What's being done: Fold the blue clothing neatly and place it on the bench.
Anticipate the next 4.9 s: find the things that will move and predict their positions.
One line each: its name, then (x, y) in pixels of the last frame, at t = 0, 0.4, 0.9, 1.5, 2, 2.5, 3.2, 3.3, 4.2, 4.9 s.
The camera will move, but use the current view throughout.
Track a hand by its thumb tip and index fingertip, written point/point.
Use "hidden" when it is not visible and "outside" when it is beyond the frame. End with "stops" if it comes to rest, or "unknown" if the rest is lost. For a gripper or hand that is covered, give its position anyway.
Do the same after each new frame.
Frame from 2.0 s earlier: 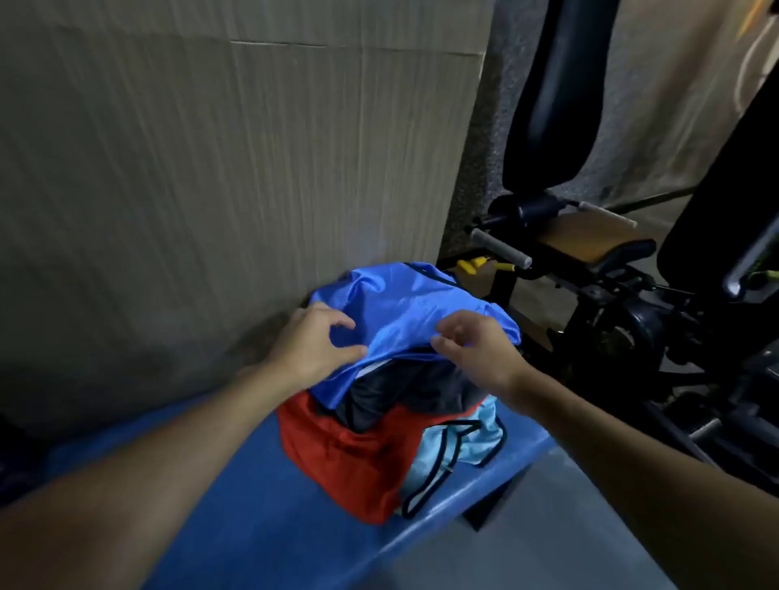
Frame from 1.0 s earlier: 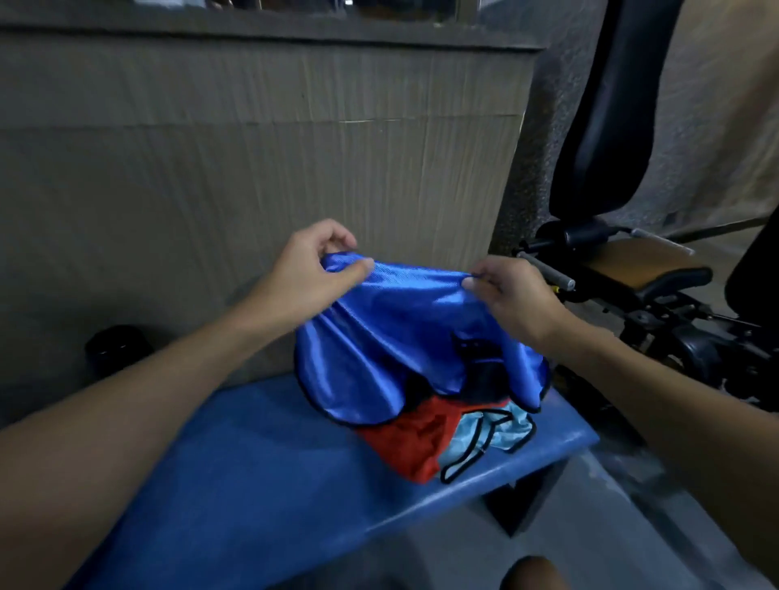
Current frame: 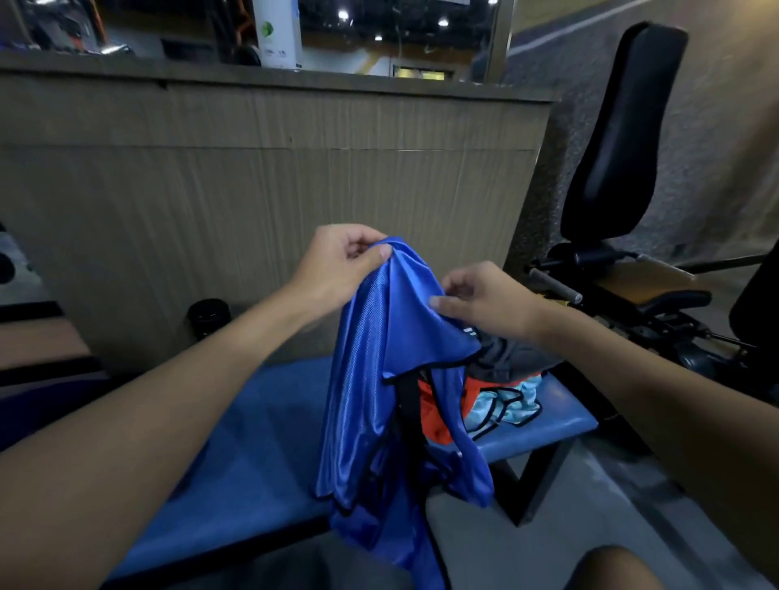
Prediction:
shiny blue garment with black trim: (387, 401) (374, 414) (373, 413) (362, 405) (384, 408) (393, 397) (402, 397) (405, 402) (399, 413) (372, 426)
left hand: (383, 251)/(395, 245) (372, 261)/(374, 255) (385, 262)/(383, 265) (323, 245)/(336, 249) (364, 261)/(356, 254) (379, 240)/(387, 248) (406, 276)/(401, 245) (394, 288)/(390, 249) (395, 277)/(392, 241) (395, 258)/(399, 256)
right hand: (426, 298)/(436, 307) (402, 255)/(416, 275) (402, 233)/(413, 260) (420, 249)/(419, 261) (408, 282)/(418, 258) (424, 239)/(424, 233) (441, 226)/(427, 225) (424, 232)/(428, 229) (395, 263)/(398, 249) (398, 258)/(395, 263)

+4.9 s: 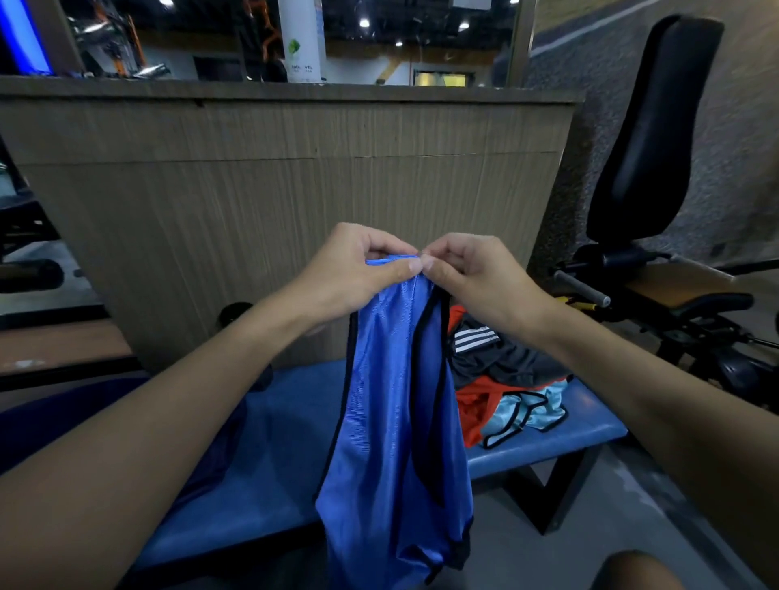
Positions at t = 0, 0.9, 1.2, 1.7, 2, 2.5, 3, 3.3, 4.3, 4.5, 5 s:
shiny blue garment with black trim: (396, 426) (388, 449) (379, 427) (409, 432) (403, 412) (411, 428) (408, 428) (414, 428) (395, 424) (396, 429) (409, 430)
left hand: (417, 262)/(420, 261) (399, 298)/(395, 302) (364, 242)/(358, 250) (419, 283)/(414, 295) (389, 238)/(383, 249) (415, 290)/(407, 295) (393, 283)/(393, 286) (451, 330)/(419, 315) (385, 273)/(405, 283) (433, 327)/(421, 301) (425, 261)/(403, 297)
right hand: (420, 263)/(417, 268) (410, 321)/(407, 328) (438, 323)/(432, 335) (432, 289)/(438, 292) (437, 311)/(433, 323) (445, 279)/(446, 273) (462, 299)/(439, 308) (462, 274)/(453, 266) (448, 297)/(451, 298) (448, 283)/(451, 282) (444, 293)/(452, 278)

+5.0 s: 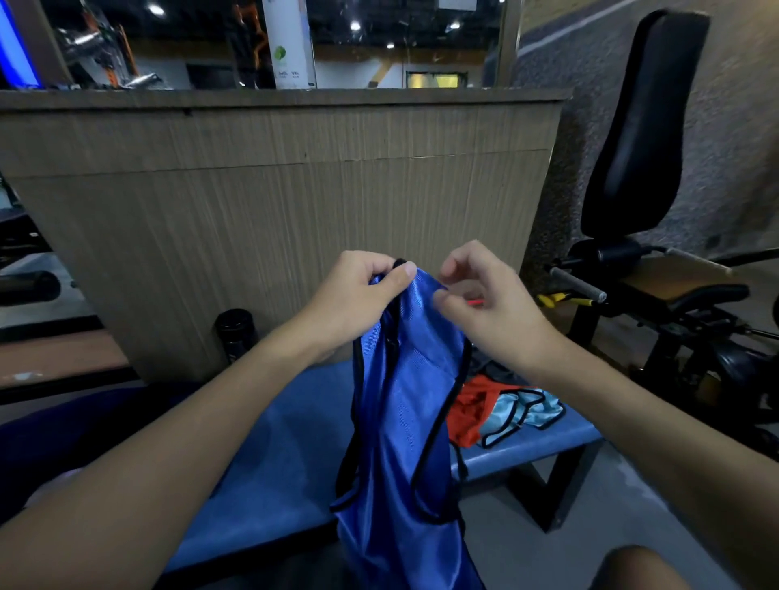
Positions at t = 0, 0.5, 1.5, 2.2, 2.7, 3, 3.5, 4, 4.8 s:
shiny blue garment with black trim: (402, 432) (399, 429) (404, 438) (403, 438) (402, 435) (396, 441) (408, 439) (397, 432) (455, 417)
left hand: (413, 263)/(393, 300) (399, 267)/(400, 268) (413, 316)/(410, 294) (405, 301)/(400, 301) (427, 299)/(432, 302) (437, 304)/(444, 305) (399, 266)/(405, 253) (411, 267)/(406, 252) (443, 317)/(419, 304)
right hand: (433, 295)/(440, 279) (437, 283)/(456, 302) (440, 281)/(449, 298) (462, 280)/(460, 297) (450, 281)/(432, 285) (438, 307)/(404, 293) (434, 318)/(437, 311) (434, 295)/(443, 289) (456, 259)/(466, 261)

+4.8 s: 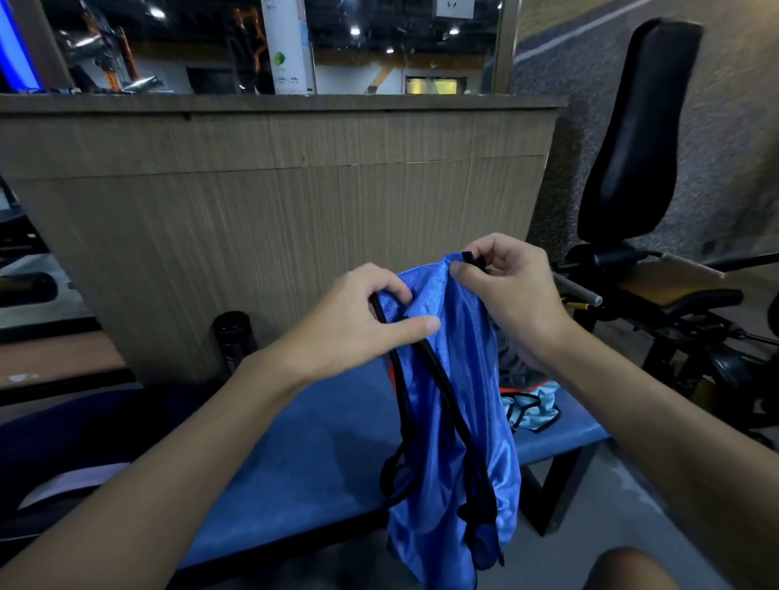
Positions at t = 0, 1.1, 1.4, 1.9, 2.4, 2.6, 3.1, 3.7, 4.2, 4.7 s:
shiny blue garment with black trim: (448, 420) (434, 427) (440, 425) (425, 434) (425, 436) (420, 440) (410, 444) (420, 432) (367, 377) (414, 381)
left hand: (436, 321)/(414, 307) (379, 284)/(378, 270) (389, 282)/(380, 265) (410, 311)/(387, 271) (398, 300)/(408, 286) (401, 308)/(413, 305) (409, 324)/(401, 352) (392, 381)/(389, 403) (350, 323)/(350, 314) (427, 318)/(429, 317)
right hand: (450, 263)/(459, 266) (456, 291)/(463, 273) (469, 287)/(463, 290) (440, 289)/(439, 298) (423, 296)/(431, 298) (424, 283)/(433, 293) (412, 277)/(425, 286) (440, 254)/(461, 264) (477, 244)/(486, 253) (508, 274)/(513, 281)

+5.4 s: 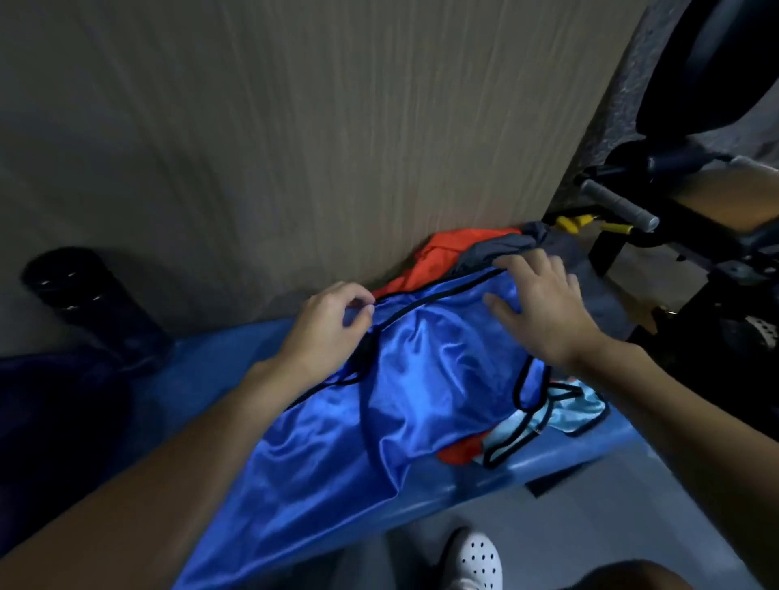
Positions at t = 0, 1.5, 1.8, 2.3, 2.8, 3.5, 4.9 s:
shiny blue garment with black trim: (371, 408) (347, 416) (338, 430) (350, 428) (344, 421) (336, 419) (338, 419)
left hand: (368, 306)/(373, 307) (171, 475)/(181, 462) (189, 483)/(201, 487) (200, 486)/(191, 490) (188, 458)/(195, 455) (190, 456)/(181, 487) (188, 432)/(179, 446)
right hand: (486, 294)/(497, 260) (314, 454)/(294, 471) (238, 472)/(219, 455) (261, 492)/(254, 484) (242, 473)/(244, 474) (272, 482)/(272, 482) (261, 489)/(267, 479)

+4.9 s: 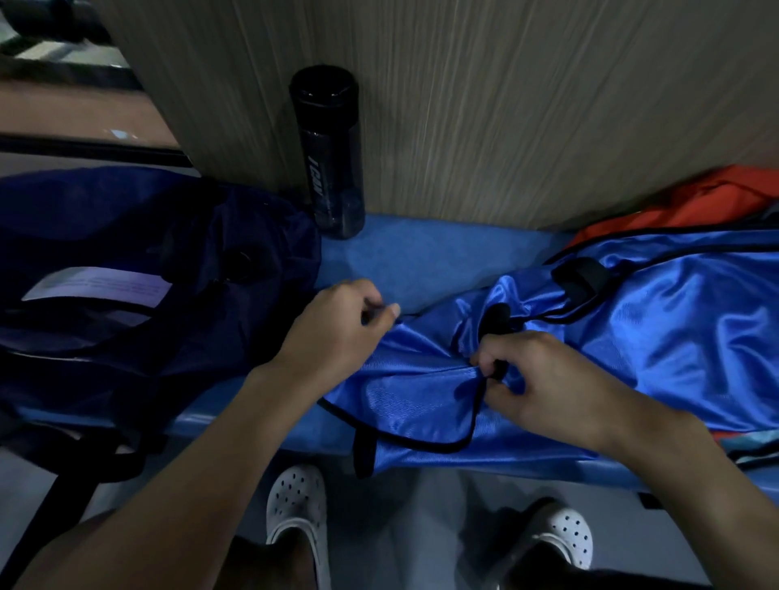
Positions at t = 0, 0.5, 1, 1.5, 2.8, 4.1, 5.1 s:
shiny blue garment with black trim: (596, 347) (603, 343) (588, 350) (592, 343) (590, 337) (603, 359) (627, 350)
left hand: (398, 303)/(382, 313) (390, 304)/(384, 308) (390, 325)/(395, 321) (400, 318)/(384, 321) (404, 278)/(410, 270) (421, 301)/(428, 287) (452, 320)/(461, 316)
right hand: (488, 387)/(489, 380) (470, 335)/(476, 342) (437, 361)/(440, 360) (465, 365)/(467, 370) (432, 291)/(442, 295) (453, 387)/(444, 378) (502, 364)/(491, 359)

